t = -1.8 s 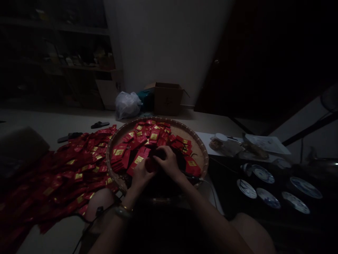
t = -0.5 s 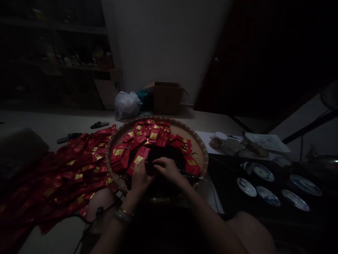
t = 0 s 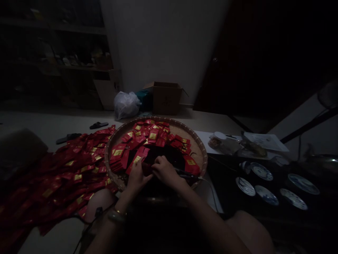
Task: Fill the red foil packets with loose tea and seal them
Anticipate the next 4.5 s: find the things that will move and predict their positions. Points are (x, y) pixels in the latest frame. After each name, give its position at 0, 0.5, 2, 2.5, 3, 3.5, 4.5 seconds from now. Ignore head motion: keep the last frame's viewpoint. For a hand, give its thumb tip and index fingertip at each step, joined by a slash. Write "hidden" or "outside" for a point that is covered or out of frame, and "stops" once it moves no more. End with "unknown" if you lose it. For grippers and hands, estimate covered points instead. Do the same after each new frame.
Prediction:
black handheld heat sealer: (182, 173) (182, 173) (182, 173) (182, 173) (182, 173) (182, 173) (180, 165)
red foil packet with gold label: (147, 169) (148, 171) (152, 174) (154, 178) (154, 178) (154, 178) (152, 171)
left hand: (151, 172)/(145, 156) (141, 168)/(144, 167) (149, 170)/(150, 172) (152, 167)/(153, 167) (156, 169)/(155, 169) (156, 166)/(154, 166) (158, 172)/(156, 167)
right hand: (153, 171)/(152, 171) (153, 174)/(153, 169) (157, 171)/(154, 171) (155, 167)/(155, 166) (154, 163)/(153, 163) (155, 167)/(155, 167) (174, 166)/(173, 158)

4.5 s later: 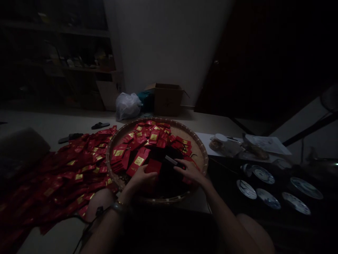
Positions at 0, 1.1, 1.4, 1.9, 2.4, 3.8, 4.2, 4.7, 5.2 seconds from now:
black handheld heat sealer: (181, 166) (176, 173) (176, 176) (175, 176) hidden (173, 178) (172, 176) (173, 170) (182, 175)
red foil packet with gold label: (153, 171) (156, 180) (156, 182) (156, 180) (157, 181) (155, 183) (152, 182) stops
left hand: (159, 173)/(157, 168) (159, 189)/(161, 180) (159, 194)/(162, 183) (160, 190)/(161, 177) (153, 180)/(161, 174) (151, 181)/(156, 180) (150, 183)/(152, 183) (148, 179)/(150, 180) (151, 169)/(150, 171)
right hand: (174, 167)/(174, 159) (164, 173)/(157, 173) (164, 179)/(157, 182) (164, 176)/(158, 177) unknown

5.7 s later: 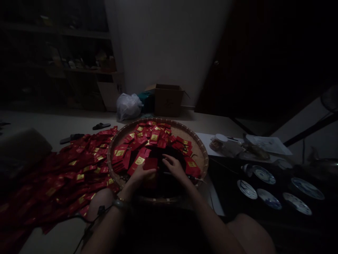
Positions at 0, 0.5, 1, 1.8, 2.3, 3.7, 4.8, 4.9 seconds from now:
black handheld heat sealer: (183, 176) (181, 170) (168, 171) (168, 168) (167, 168) (179, 173) stops
red foil packet with gold label: (151, 171) (152, 179) (153, 178) (153, 177) (153, 177) (157, 181) hidden hidden
left hand: (157, 171)/(156, 166) (160, 182)/(160, 176) (159, 176)/(159, 174) (160, 178)/(159, 173) (160, 180)/(160, 174) (156, 171)/(158, 167) (134, 169)/(134, 166) (133, 168)/(135, 166)
right hand: (161, 163)/(161, 158) (175, 174)/(173, 162) (161, 176)/(157, 166) (163, 173)/(160, 164) (161, 170)/(158, 165) (165, 168)/(163, 163) (153, 171)/(150, 167) (152, 171)/(149, 168)

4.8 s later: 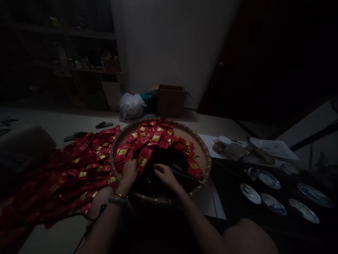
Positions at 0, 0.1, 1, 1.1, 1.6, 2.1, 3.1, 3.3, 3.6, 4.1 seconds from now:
red foil packet with gold label: (143, 162) (143, 161) (150, 172) (149, 172) (148, 171) (150, 174) (151, 175) (150, 173) (151, 175) (154, 179)
left hand: (136, 168)/(136, 165) (136, 167)/(137, 165) (146, 170)/(148, 168) (146, 169)/(147, 168) (145, 169)/(146, 167) (147, 171)/(149, 169) (138, 165)/(139, 158) (137, 163)/(140, 158) (138, 165)/(137, 158) (153, 181)/(157, 171)
right hand: (155, 171)/(152, 167) (154, 171)/(151, 168) (159, 168)/(159, 157) (158, 168)/(159, 157) (158, 168)/(158, 158) (158, 166)/(158, 169) (152, 174)/(148, 173) (151, 177)/(147, 171) (158, 170)/(147, 174) (152, 170)/(145, 179)

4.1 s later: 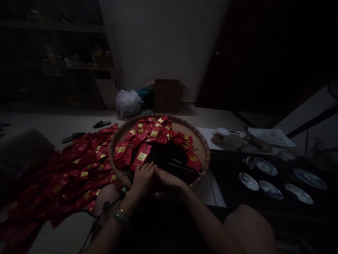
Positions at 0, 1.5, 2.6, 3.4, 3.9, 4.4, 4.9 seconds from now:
red foil packet with gold label: (155, 174) (148, 170) (153, 169) (154, 169) (153, 172) (154, 174) (154, 177)
left hand: (153, 176)/(157, 166) (142, 170)/(145, 169) (152, 167)/(155, 168) (154, 169)/(154, 169) (152, 168)/(152, 169) (154, 168)/(152, 170) (149, 174)/(151, 173)
right hand: (152, 166)/(146, 174) (155, 174)/(151, 165) (152, 160)/(151, 151) (155, 165)/(152, 165) (155, 165)/(148, 163) (156, 168)/(154, 171) (160, 174)/(158, 174)

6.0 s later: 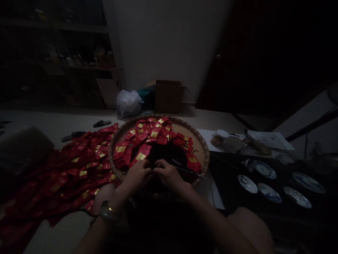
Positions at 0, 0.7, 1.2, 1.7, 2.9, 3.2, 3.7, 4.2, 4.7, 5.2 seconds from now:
black handheld heat sealer: (183, 169) (183, 169) (183, 169) (183, 169) (168, 164) (167, 165) (168, 165) (170, 165) (185, 173) (185, 173)
red foil packet with gold label: (153, 178) (154, 174) (155, 177) (154, 170) (154, 173) (154, 174) (155, 174) (155, 177) (155, 177) (164, 126)
left hand: (152, 174)/(152, 173) (152, 163)/(153, 159) (157, 164)/(154, 168) (160, 170)/(158, 165) (161, 174)/(160, 168) (162, 175)/(161, 169) (162, 174)/(161, 168) (161, 170)/(160, 166) (156, 163)/(156, 165) (141, 161)/(142, 156)
right hand: (157, 172)/(152, 172) (157, 164)/(156, 165) (156, 163)/(156, 164) (162, 159)/(162, 157) (161, 166)/(158, 161) (160, 167)/(157, 161) (161, 166)/(157, 162) (162, 165)/(160, 155) (158, 167)/(157, 164) (173, 133)/(174, 133)

